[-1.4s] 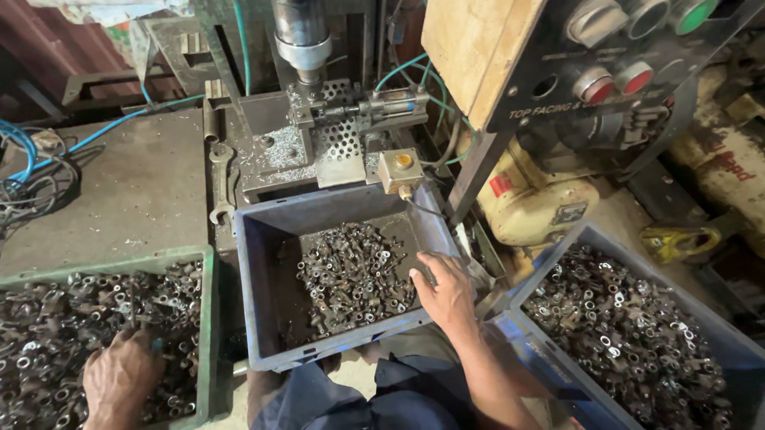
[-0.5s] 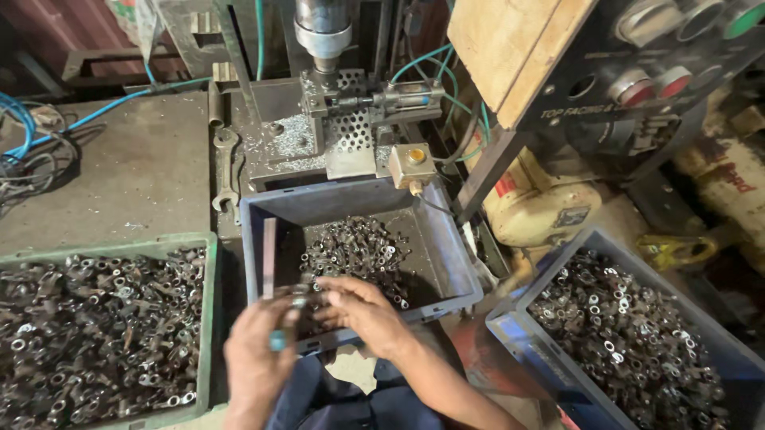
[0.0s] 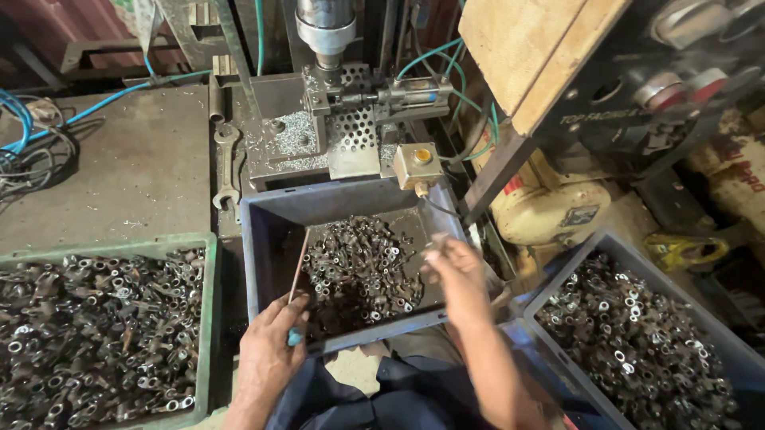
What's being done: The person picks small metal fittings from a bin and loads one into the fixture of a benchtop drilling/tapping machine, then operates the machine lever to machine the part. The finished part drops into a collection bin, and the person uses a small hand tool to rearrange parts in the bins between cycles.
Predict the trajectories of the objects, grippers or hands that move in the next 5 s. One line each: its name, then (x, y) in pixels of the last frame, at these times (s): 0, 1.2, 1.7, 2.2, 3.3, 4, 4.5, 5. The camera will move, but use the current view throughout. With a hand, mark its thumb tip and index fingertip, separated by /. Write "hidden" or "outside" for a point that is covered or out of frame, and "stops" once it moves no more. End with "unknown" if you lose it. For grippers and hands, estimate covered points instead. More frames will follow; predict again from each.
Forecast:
metal file with blue handle: (295, 284) (317, 110) (342, 110) (348, 97) (294, 244) (299, 234) (290, 231) (167, 270)
small metal fitting: (432, 251) (453, 243) (452, 243) (445, 241) (350, 120) (332, 96) stops
left hand: (301, 323)/(305, 296) (292, 125)/(296, 110) (308, 119)/(304, 115) (317, 117)/(318, 106) (294, 255)/(295, 241) (296, 256)/(296, 240) (292, 247)/(288, 234) (176, 302)/(174, 296)
right hand: (432, 256)/(432, 239) (450, 257)/(453, 249) (450, 259)/(451, 251) (451, 249)/(452, 242) (361, 125)/(360, 122) (362, 136)/(368, 111) (411, 173)/(426, 150) (439, 264)/(449, 242)

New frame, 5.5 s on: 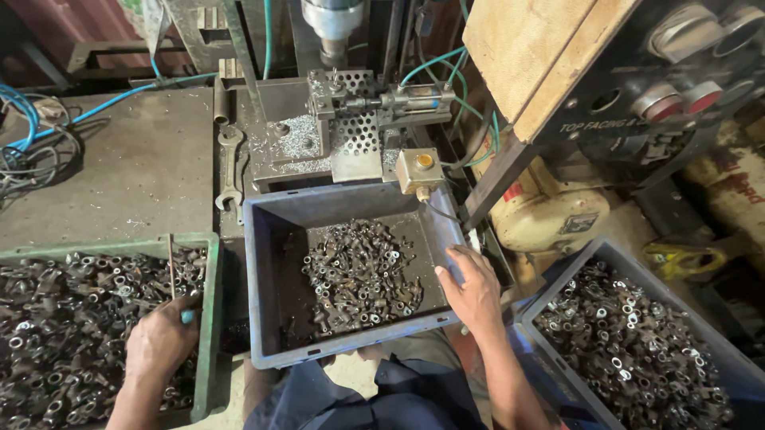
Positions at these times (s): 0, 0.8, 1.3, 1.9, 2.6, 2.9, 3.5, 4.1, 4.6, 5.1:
metal file with blue handle: (173, 282) (286, 279) (351, 293) (311, 280) (299, 285) (294, 199) (349, 117) (288, 148) (296, 228) (297, 231)
small metal fitting: hidden (331, 310) (366, 323) (428, 264) (470, 235) (462, 238) (461, 241) (458, 236) (366, 145) (350, 111)
left hand: (196, 317)/(195, 300) (300, 324)/(300, 314) (340, 353)/(353, 319) (307, 333)/(317, 294) (300, 299)/(297, 277) (295, 206)/(291, 191) (313, 121)/(311, 120) (298, 163)/(300, 149) (293, 248)/(296, 230) (293, 251)/(297, 232)
right hand: (441, 268)/(450, 250) (350, 304)/(337, 290) (373, 315)/(356, 310) (441, 263)/(437, 258) (477, 246)/(478, 240) (469, 250)/(470, 241) (465, 254)/(466, 245) (467, 247)/(468, 237) (379, 150)/(377, 143) (359, 110)/(360, 107)

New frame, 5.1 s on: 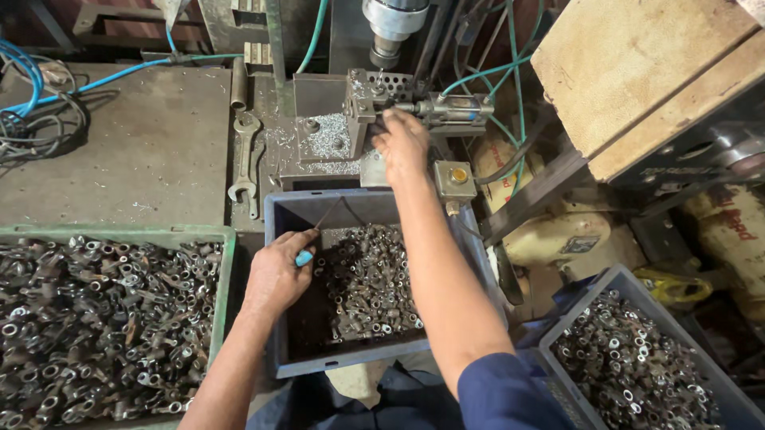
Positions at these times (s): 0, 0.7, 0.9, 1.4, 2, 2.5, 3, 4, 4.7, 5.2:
metal file with blue handle: (316, 232) (242, 235) (193, 241) (185, 261) (154, 268) (320, 276) (313, 267) (307, 281) (352, 122) (379, 118)
small metal fitting: hidden hidden hidden hidden hidden (357, 328) (424, 296) (492, 274) (476, 270) (474, 270)
left hand: (310, 252)/(315, 232) (256, 240)/(250, 231) (198, 276)/(198, 257) (197, 305)/(197, 286) (186, 296)/(181, 295) (343, 326)/(337, 317) (332, 307)/(330, 296) (307, 300)/(305, 275) (328, 136)/(335, 122) (343, 115)/(339, 117)
right hand: (387, 113)/(388, 109) (445, 206)/(465, 179) (453, 270)/(472, 245) (455, 282)/(467, 265) (457, 283)/(465, 266) (355, 333)/(348, 303) (416, 303)/(419, 275) (488, 272)/(489, 265) (469, 278)/(471, 269) (468, 282)/(469, 272)

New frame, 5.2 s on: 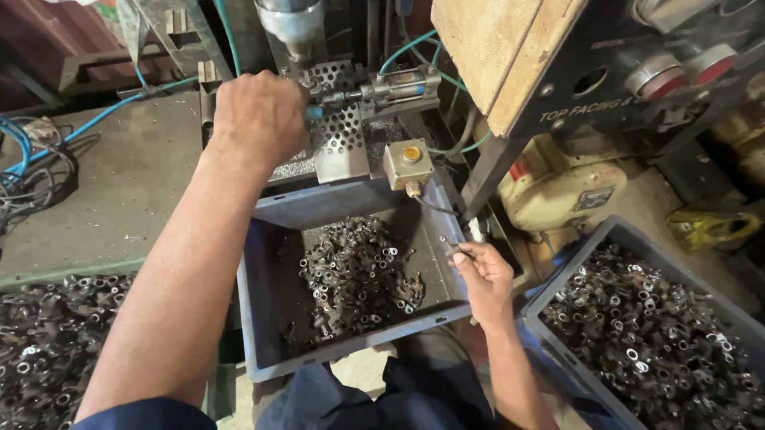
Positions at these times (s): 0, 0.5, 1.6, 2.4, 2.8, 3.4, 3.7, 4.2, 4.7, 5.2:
metal file with blue handle: (325, 109) (278, 217) (292, 240) (293, 233) (281, 228) (179, 287) (179, 282) (163, 282) (167, 301) (298, 272)
small metal fitting: (449, 246) (433, 226) (312, 96) stops
left hand: (286, 114)/(284, 116) (278, 231)/(275, 214) (290, 252)/(288, 236) (289, 249)/(289, 234) (282, 245)/(280, 228) (200, 318)/(197, 305) (187, 320)/(196, 307) (190, 312)/(192, 307) (216, 309)/(207, 300) (333, 301)/(334, 304)
right hand: (458, 258)/(459, 247) (451, 225)/(448, 215) (362, 141)/(362, 118) (402, 165)/(411, 138) (407, 168)/(420, 145) (443, 259)/(454, 240) (444, 260)/(454, 241) (442, 258)/(452, 240) (416, 271)/(422, 251) (340, 319)/(337, 296)

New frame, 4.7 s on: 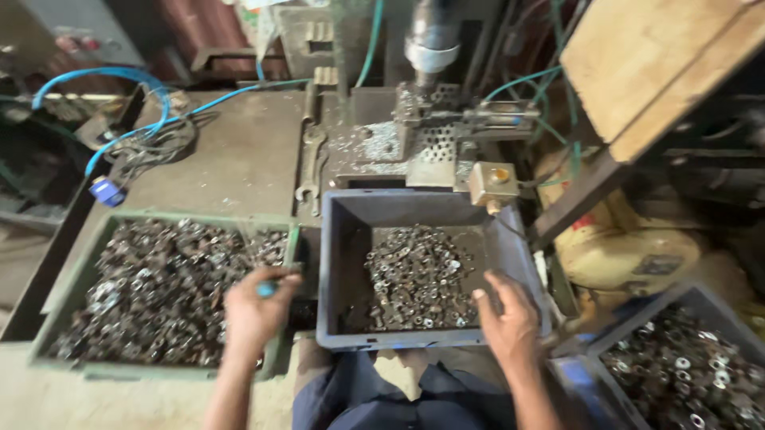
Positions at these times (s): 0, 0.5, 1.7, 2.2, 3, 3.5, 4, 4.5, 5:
metal file with blue handle: (257, 265) (374, 265) (368, 270) (365, 243) (393, 117) (374, 242) (374, 239) stops
small metal fitting: hidden (405, 313) (517, 288) (532, 271) (526, 272) (458, 194) (437, 137) (456, 122) (437, 124)
left hand: (295, 282)/(287, 272) (401, 299)/(400, 303) (369, 309)/(363, 265) (362, 257)/(362, 241) (384, 135)/(381, 129) (368, 256)/(372, 240) (369, 253)/(372, 238) stops
right hand: (480, 291)/(490, 273) (403, 318)/(406, 295) (516, 297)/(520, 275) (523, 283)/(531, 267) (522, 290)/(524, 280) (465, 192)/(461, 191) (442, 136)/(439, 136) (463, 135)/(463, 127) (445, 134)/(444, 134)

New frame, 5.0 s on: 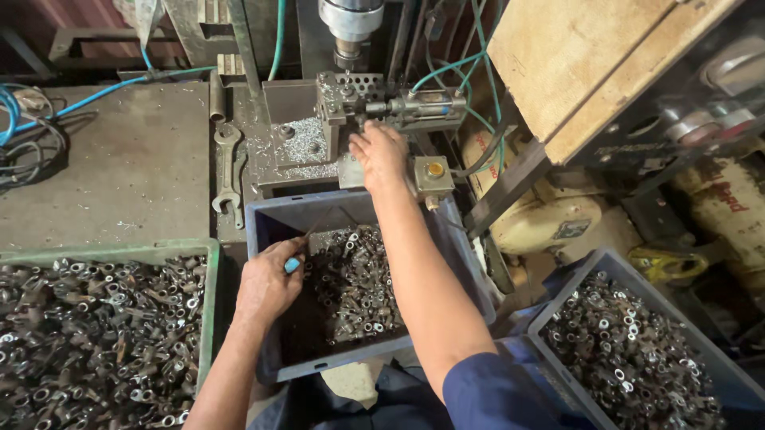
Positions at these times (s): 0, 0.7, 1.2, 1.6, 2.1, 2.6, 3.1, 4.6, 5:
metal file with blue handle: (305, 240) (301, 235) (154, 254) (150, 279) (146, 293) (97, 297) (310, 268) (296, 285) (313, 140)
small metal fitting: (360, 115) (347, 105) stops
small metal fitting: hidden hidden hidden hidden hidden (173, 310) (361, 299) (467, 251) (457, 257)
left hand: (299, 258)/(303, 240) (299, 253)/(302, 238) (170, 285)/(165, 272) (170, 319)/(168, 315) (172, 325)/(168, 321) (172, 319)/(159, 312) (352, 303)/(351, 299) (297, 299)/(293, 277) (291, 155)/(294, 140)
right hand: (369, 123)/(368, 123) (417, 177)/(432, 157) (435, 282)/(449, 260) (435, 287)/(444, 271) (433, 285)/(442, 269) (425, 288)/(429, 268) (362, 309)/(356, 286) (463, 262)/(472, 252) (461, 268)/(464, 261)

